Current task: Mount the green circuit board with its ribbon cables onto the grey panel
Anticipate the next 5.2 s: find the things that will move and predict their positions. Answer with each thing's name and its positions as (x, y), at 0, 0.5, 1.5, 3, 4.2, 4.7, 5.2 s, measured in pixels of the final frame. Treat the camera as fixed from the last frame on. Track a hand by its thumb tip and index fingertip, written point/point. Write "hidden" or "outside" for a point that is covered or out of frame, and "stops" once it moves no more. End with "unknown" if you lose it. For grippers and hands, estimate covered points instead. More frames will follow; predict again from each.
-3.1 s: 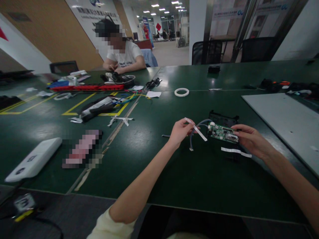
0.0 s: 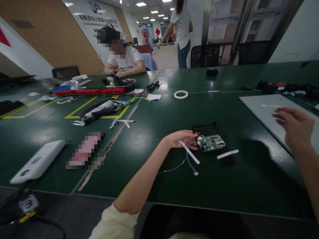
green circuit board on black bracket with cables: (210, 142) (204, 146) (216, 136) (211, 141) (201, 129) (200, 129) (205, 133)
grey panel: (282, 126) (282, 126) (282, 126) (278, 129) (243, 135) (231, 145) (225, 144)
white tape strip: (189, 152) (188, 153) (191, 154) (191, 152) (182, 144) (179, 144) (184, 143)
white tape strip: (271, 106) (185, 125) (180, 132) (183, 132) (173, 123) (174, 122) (176, 124)
left hand: (197, 136)/(203, 136) (196, 136)/(198, 136) (196, 139)/(197, 137) (198, 135)/(202, 135) (187, 125)/(192, 123) (185, 123)/(189, 123) unknown
right hand: (280, 115)/(280, 109) (189, 130)/(184, 125) (187, 140)/(183, 129) (256, 123)/(264, 122) (230, 141)/(231, 129) (222, 162)/(218, 147) (229, 146)/(222, 136)

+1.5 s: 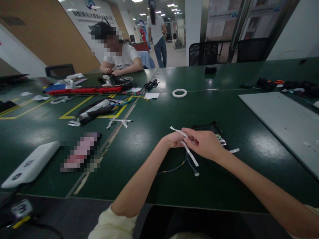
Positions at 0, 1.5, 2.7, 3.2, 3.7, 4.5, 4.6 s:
green circuit board on black bracket with cables: (215, 135) (210, 140) (201, 128) (199, 129) (204, 133) (211, 139) (212, 139)
grey panel: (288, 125) (277, 127) (244, 134) (233, 145) (227, 144) stops
white tape strip: (190, 154) (189, 152) (180, 144) (176, 143) (181, 144) (188, 144) (188, 143)
white tape strip: (179, 131) (182, 131) (172, 122) (172, 121) (175, 124) (178, 127) (177, 126)
left hand: (195, 139)/(196, 137) (197, 134)/(201, 134) (186, 125)/(191, 123) (184, 123)/(188, 122) unknown
right hand: (187, 140)/(182, 129) (256, 122)/(263, 120) (229, 140)/(230, 128) (222, 161)/(218, 147) (229, 145)/(221, 135) (222, 130)/(221, 120) (222, 130)/(221, 119)

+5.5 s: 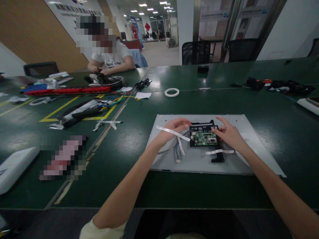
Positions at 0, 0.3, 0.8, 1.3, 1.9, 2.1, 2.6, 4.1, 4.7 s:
white tape strip: (173, 132) (176, 135) (181, 144) (183, 146) (183, 146) (184, 146) (184, 146) (187, 150) (194, 156)
left hand: (188, 126)/(191, 124) (190, 128)/(194, 124) (199, 141)/(201, 124) (195, 145)/(203, 134) (195, 145)/(203, 133) (195, 145)/(203, 134) (195, 145)/(203, 134) (202, 146)/(212, 140) (212, 151)/(218, 152)
right hand: (213, 130)/(215, 118) (214, 131)/(213, 121) (213, 133)/(212, 120) (212, 146)/(209, 122) (212, 146)/(209, 122) (212, 145)/(209, 122) (212, 145)/(208, 122) (214, 139)/(211, 122) (217, 139)/(223, 150)

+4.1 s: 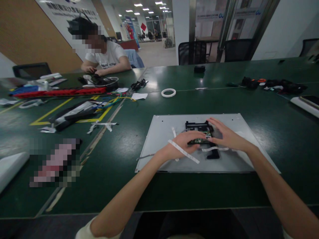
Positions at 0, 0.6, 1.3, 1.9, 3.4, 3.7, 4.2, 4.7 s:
white tape strip: (174, 133) (174, 133) (174, 133) (176, 142) (174, 138) (174, 139) (176, 141) (176, 144)
white tape strip: (183, 151) (191, 157) (176, 141) (162, 130) (162, 128) (160, 126) (161, 127) (161, 128)
left hand: (199, 146)/(208, 140) (209, 152)/(215, 152) (192, 135)/(197, 136) (173, 131)/(174, 129) (171, 127)/(171, 126) (173, 123)/(172, 123) (175, 128)/(174, 128) (174, 129)/(173, 129)
right hand: (210, 140)/(207, 122) (214, 139)/(219, 150) (219, 132)/(223, 142) (199, 150)/(191, 145) (186, 166)/(177, 158) (187, 163)/(179, 158) (189, 157)/(181, 152) (184, 155)/(177, 146)

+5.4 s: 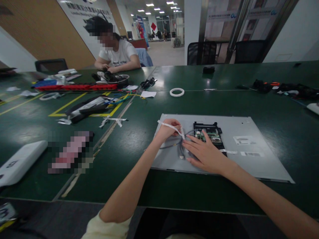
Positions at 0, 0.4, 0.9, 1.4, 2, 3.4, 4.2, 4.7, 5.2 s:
white tape strip: (170, 126) (171, 126) (171, 126) (169, 125) (169, 124) (217, 121) (222, 126) (219, 127) (218, 126)
left hand: (182, 127)/(181, 127) (182, 126)/(182, 127) (182, 127)/(181, 128) (184, 123)/(181, 127) (183, 122)/(183, 124) (188, 123)/(190, 120) (214, 125)/(213, 122) (215, 126)/(211, 128) (213, 127)/(211, 128)
right hand: (188, 159)/(182, 145) (188, 161)/(182, 148) (188, 165)/(182, 152) (188, 165)/(182, 152) (190, 162)/(184, 150) (227, 124)/(228, 123) (227, 127)/(227, 126) (226, 128)/(226, 127) (225, 130)/(230, 127)

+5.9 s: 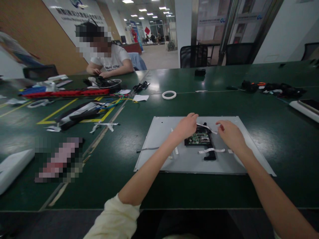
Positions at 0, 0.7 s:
white tape strip: (206, 127) (197, 125)
left hand: (194, 122)/(198, 116) (165, 123)/(169, 121)
right hand: (220, 128)/(216, 125) (206, 130)/(201, 126)

